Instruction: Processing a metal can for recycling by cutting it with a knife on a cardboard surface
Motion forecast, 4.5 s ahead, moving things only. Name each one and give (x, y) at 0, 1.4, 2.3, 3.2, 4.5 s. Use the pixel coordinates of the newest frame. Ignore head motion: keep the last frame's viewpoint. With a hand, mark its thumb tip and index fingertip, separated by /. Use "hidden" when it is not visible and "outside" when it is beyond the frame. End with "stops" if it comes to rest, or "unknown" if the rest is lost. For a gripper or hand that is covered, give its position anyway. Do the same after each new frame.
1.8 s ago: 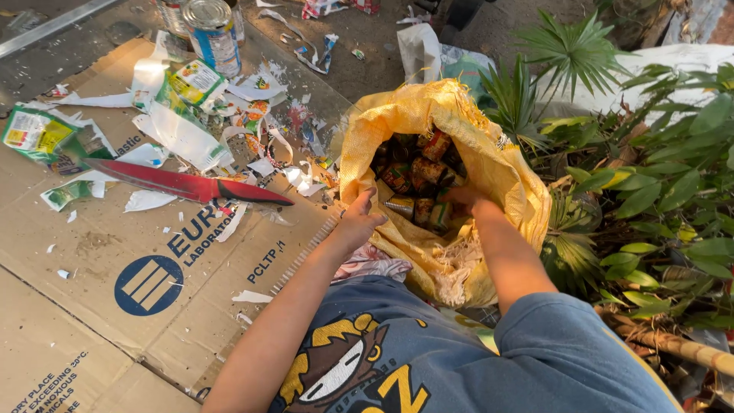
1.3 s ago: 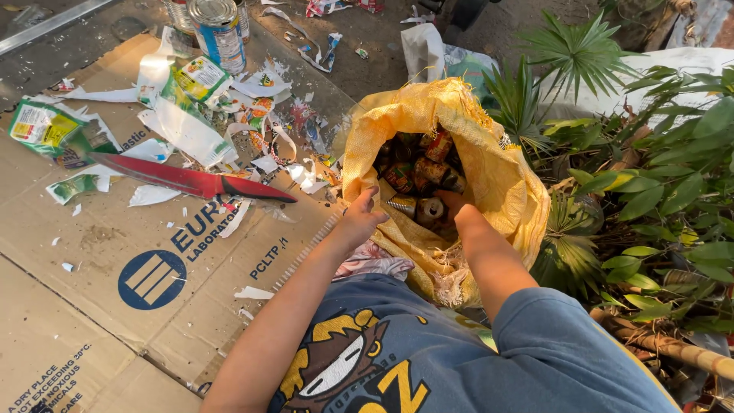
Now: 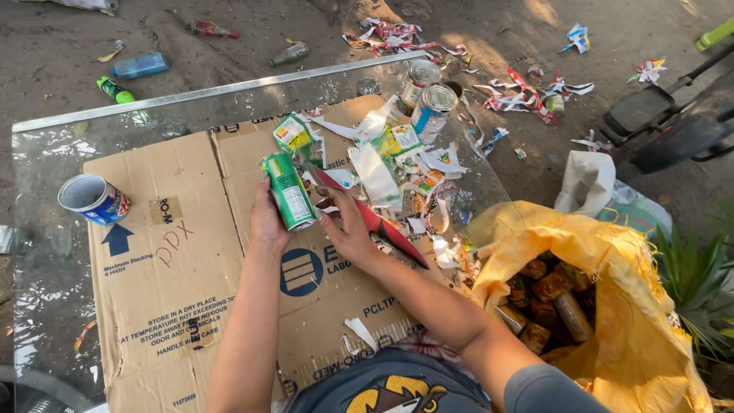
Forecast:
green labeled metal can: (289, 192) (304, 188) (309, 182) (314, 174) (308, 193)
red kitchen knife: (367, 217) (367, 217) (367, 217) (367, 217) (350, 148)
left hand: (264, 178)/(283, 172) (297, 184)/(285, 161) (311, 186)/(276, 153) (331, 212)/(283, 152) (294, 175)/(308, 172)
right hand: (319, 212)/(320, 184) (331, 198)/(312, 180) (334, 191)/(324, 169) (331, 188)/(328, 160) (368, 160)/(365, 136)

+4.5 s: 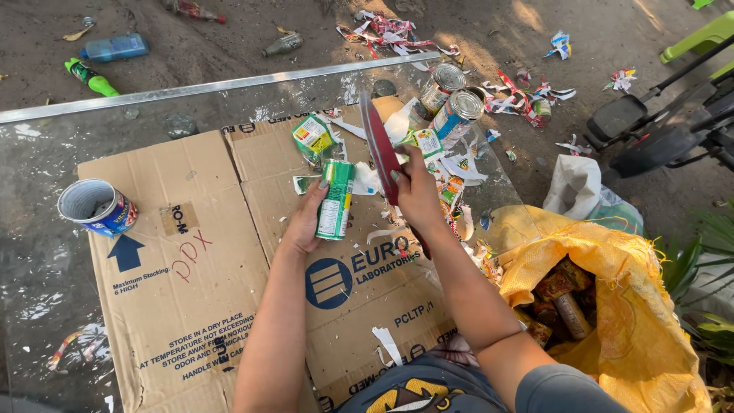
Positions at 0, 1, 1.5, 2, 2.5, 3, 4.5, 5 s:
red kitchen knife: (387, 161) (372, 162) (371, 163) (365, 159) (370, 158) (363, 159) (398, 185) (398, 185)
left hand: (323, 182)/(335, 180) (339, 187)/(344, 184) (338, 185)/(344, 190) (331, 177)/(341, 181) (336, 179)/(344, 184) (334, 182)/(341, 190) (349, 192)/(334, 169) (355, 193)/(336, 171)
right hand: (397, 173)/(396, 149) (352, 188)/(355, 153) (352, 185)/(358, 153) (347, 179)/(355, 149) (352, 181)/(358, 147) (352, 175)/(352, 154) (357, 172)/(365, 171) (362, 169)/(363, 174)

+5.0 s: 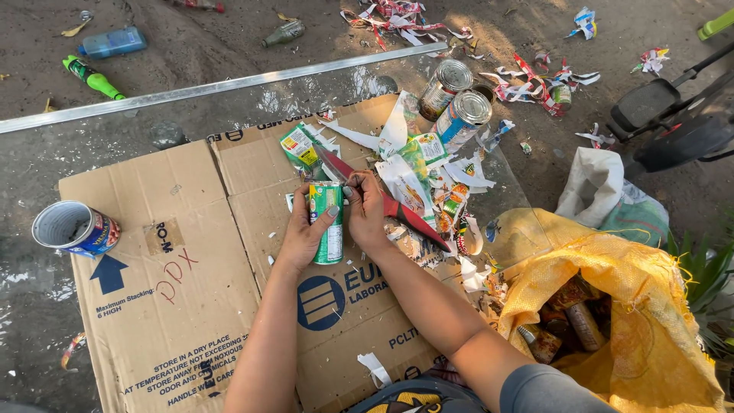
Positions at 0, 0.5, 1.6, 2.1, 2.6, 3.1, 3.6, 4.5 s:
green labeled metal can: (326, 223) (324, 221) (317, 216) (316, 187) (285, 188) (289, 191) (295, 193) (286, 191)
left hand: (338, 210)/(320, 183) (335, 208)/(323, 185) (283, 192)/(319, 186) (317, 225)/(321, 193) (294, 197)/(290, 181) (307, 198)/(294, 185) (318, 202)/(301, 187) (309, 198)/(294, 186)
right hand: (346, 183)/(347, 188) (339, 189)/(345, 188) (339, 191)/(335, 174) (347, 185)/(352, 179) (323, 205)/(323, 192) (341, 196)/(336, 193) (335, 199)/(330, 202) (317, 214)/(322, 200)

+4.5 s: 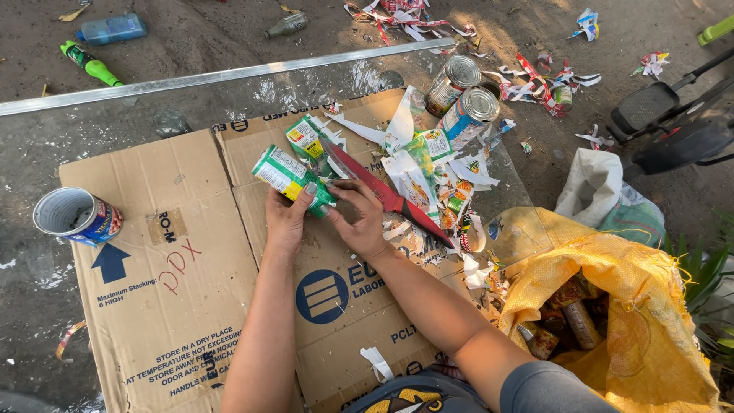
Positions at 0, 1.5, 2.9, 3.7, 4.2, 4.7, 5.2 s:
left hand: (316, 189)/(300, 177) (304, 193)/(298, 170) (301, 190)/(298, 170) (305, 189)/(288, 172) (311, 193)/(300, 177) (300, 188)/(295, 176) (296, 187)/(294, 171)
right hand: (324, 205)/(330, 191) (359, 181)/(356, 182) (324, 208)/(341, 207) (309, 237)/(327, 214) (319, 211)/(327, 225) (334, 204)/(337, 222) (341, 195)/(333, 200)

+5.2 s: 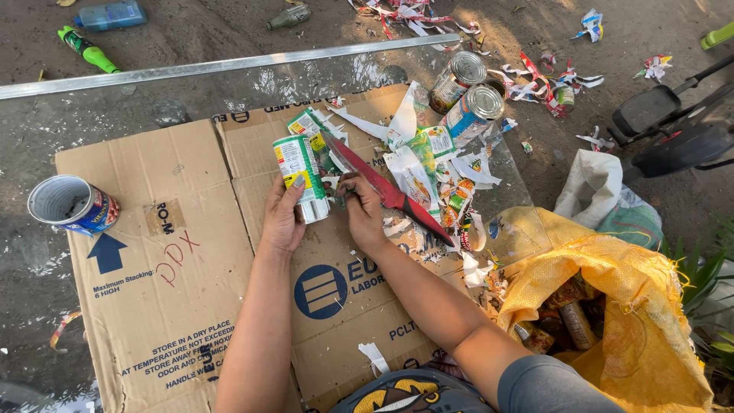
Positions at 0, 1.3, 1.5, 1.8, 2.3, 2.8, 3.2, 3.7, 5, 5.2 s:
green labeled metal can: (302, 179) (310, 183) (312, 183) (309, 183) (314, 184) (317, 185) (316, 189) (311, 195) (318, 198) (316, 201)
left hand: (299, 182)/(297, 166) (316, 181)/(311, 169) (316, 181)/(312, 170) (315, 178)/(312, 169) (314, 180)/(315, 172) (314, 182)/(316, 170) (319, 186)/(317, 172) (322, 188)/(316, 179) (323, 186)/(321, 179) (315, 187)/(319, 186)
right hand: (344, 191)/(337, 196) (334, 197)/(333, 200) (337, 194)/(336, 199) (331, 197)/(333, 197) (346, 188)/(340, 191) (343, 188)/(340, 193) (335, 195)/(337, 204) (332, 202)/(335, 208) (337, 196)/(338, 209) (338, 193)/(341, 207)

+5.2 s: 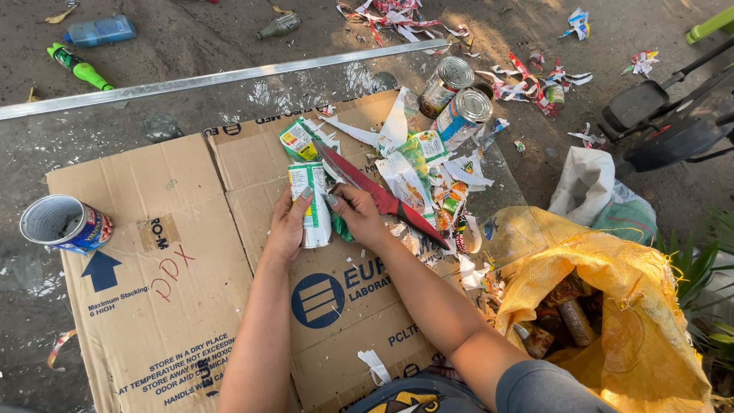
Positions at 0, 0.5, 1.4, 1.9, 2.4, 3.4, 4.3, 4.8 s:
green labeled metal can: (310, 205) (309, 205) (308, 205) (318, 211) (325, 214) (317, 212) (309, 209) (309, 209)
left hand: (308, 192)/(313, 190) (310, 191)/(312, 185) (294, 189)/(309, 198) (306, 189)/(318, 194) (330, 210)/(326, 186) (319, 194)/(314, 180) (316, 195)/(306, 180) (310, 192)/(306, 181)
right hand: (331, 197)/(334, 211) (329, 199)/(335, 186) (358, 183)/(345, 177) (337, 188)/(334, 189) (338, 195)/(333, 192) (330, 191)/(329, 188) (335, 190)/(336, 186) (335, 203)/(326, 170)

